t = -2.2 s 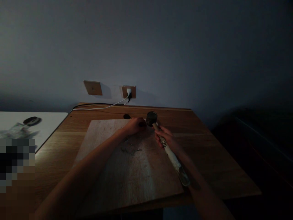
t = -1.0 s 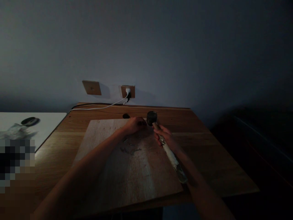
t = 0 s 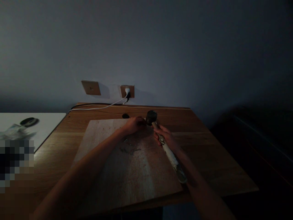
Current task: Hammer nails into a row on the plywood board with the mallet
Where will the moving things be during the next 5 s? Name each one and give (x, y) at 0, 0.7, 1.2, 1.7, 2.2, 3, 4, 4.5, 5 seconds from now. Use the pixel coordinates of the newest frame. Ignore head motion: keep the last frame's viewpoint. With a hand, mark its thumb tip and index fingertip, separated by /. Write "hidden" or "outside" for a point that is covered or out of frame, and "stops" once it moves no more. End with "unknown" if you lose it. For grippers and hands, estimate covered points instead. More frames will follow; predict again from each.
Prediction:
left hand: (144, 126)/(146, 125) (143, 128)/(144, 122) (137, 136)/(137, 135) (133, 124)/(140, 124) (135, 125)/(138, 125) (138, 127)/(140, 126) stops

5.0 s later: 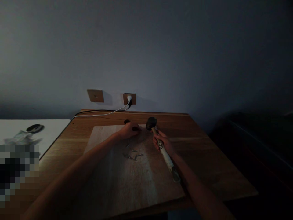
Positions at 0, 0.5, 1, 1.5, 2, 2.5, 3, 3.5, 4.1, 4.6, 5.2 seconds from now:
rubber mallet with pale handle: (162, 147) (159, 147) (156, 151) (154, 151) (155, 151) (155, 151) (149, 146) (151, 146) (150, 147) (148, 149) (149, 150)
small metal nail: hidden hidden (127, 145) (127, 145) (130, 138) (132, 132) (134, 127) (135, 129) (134, 127) (132, 127) hidden
left hand: (139, 132)/(140, 132) (138, 134)/(141, 130) (137, 133)/(142, 122) (137, 133)/(141, 123) (133, 137)/(133, 134) (129, 138)/(132, 138) (130, 131)/(135, 130) (130, 132)/(135, 131) (132, 133)/(135, 127) (133, 133)/(136, 123) (134, 133)/(135, 124)
right hand: (153, 134)/(152, 133) (153, 136)/(150, 132) (147, 140)/(145, 137) (146, 140)/(144, 137) (146, 140)/(146, 139) (146, 140)/(145, 139) (142, 134)/(141, 131) (144, 135)/(143, 131) (143, 136)/(141, 133) (140, 140)/(139, 137) (140, 139)/(140, 138)

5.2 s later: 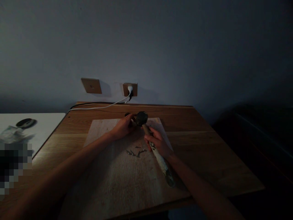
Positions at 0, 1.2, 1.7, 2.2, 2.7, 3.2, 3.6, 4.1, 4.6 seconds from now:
left hand: (136, 128)/(137, 118) (134, 146)/(134, 148) (124, 127)/(128, 129) (127, 126)/(131, 128) (125, 127)/(129, 130) (127, 127)/(132, 129) (129, 129)/(133, 123) stops
right hand: (144, 135)/(143, 133) (142, 136)/(141, 132) (142, 136)/(144, 135) (143, 136)/(144, 135) (142, 136)/(143, 135) (142, 136)/(142, 134) (143, 136)/(141, 133) (141, 136)/(136, 133) (141, 138)/(136, 133)

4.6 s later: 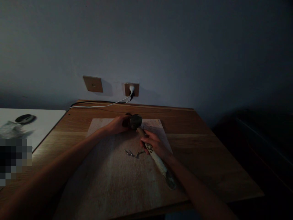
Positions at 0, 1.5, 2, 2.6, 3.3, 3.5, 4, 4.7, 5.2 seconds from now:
rubber mallet with pale handle: (150, 149) (158, 150) (151, 142) (158, 146) (157, 148) (154, 148) stops
small metal nail: hidden (142, 152) (142, 152) (136, 137) (129, 121) (124, 120) (125, 124) stops
left hand: (129, 129)/(133, 122) (129, 128)/(133, 123) (129, 129)/(133, 122) (142, 151)/(144, 146) (126, 123)/(130, 124) (122, 121)/(126, 120) (123, 127)/(125, 125) (123, 128)/(125, 127) (125, 128)/(125, 126)
right hand: (141, 138)/(136, 134) (151, 128)/(148, 130) (139, 130)/(140, 133) (144, 129)/(148, 135) (144, 130)/(146, 136) (142, 131)/(146, 139) stops

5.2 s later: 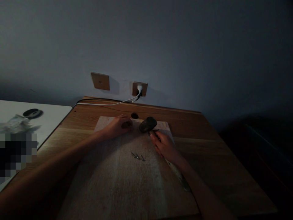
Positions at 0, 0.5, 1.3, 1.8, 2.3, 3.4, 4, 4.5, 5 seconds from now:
rubber mallet with pale handle: (163, 152) (159, 149) (153, 144) (160, 149) (160, 149) (158, 151) (155, 150) (153, 149) (150, 147)
small metal nail: (133, 154) (133, 154) (133, 154) (129, 139) (125, 125) stops
left hand: (132, 129)/(131, 126) (129, 129)/(131, 129) (129, 132)/(131, 121) (133, 158)/(140, 153) (118, 130)/(122, 131) (122, 129)/(125, 130) stops

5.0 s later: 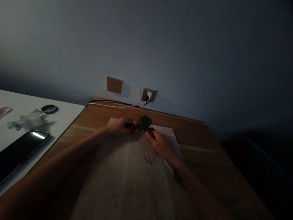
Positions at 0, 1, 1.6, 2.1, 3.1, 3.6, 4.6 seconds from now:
rubber mallet with pale handle: (159, 150) (164, 153) (170, 156) (169, 156) (153, 148) (152, 150) (171, 153)
small metal nail: (146, 159) (146, 159) (136, 139) (129, 126) (128, 124) (128, 126) (130, 129)
left hand: (132, 131)/(135, 130) (137, 132)/(136, 130) (146, 157)/(148, 163) (127, 128)/(128, 127) (128, 131)/(129, 128) (126, 130)/(127, 130) (146, 157)/(146, 159)
right hand: (146, 133)/(145, 137) (150, 135)/(149, 138) (157, 136)/(155, 140) (156, 137)/(157, 143) (140, 133)/(138, 134) (138, 135)/(137, 136) (158, 133)/(158, 138)

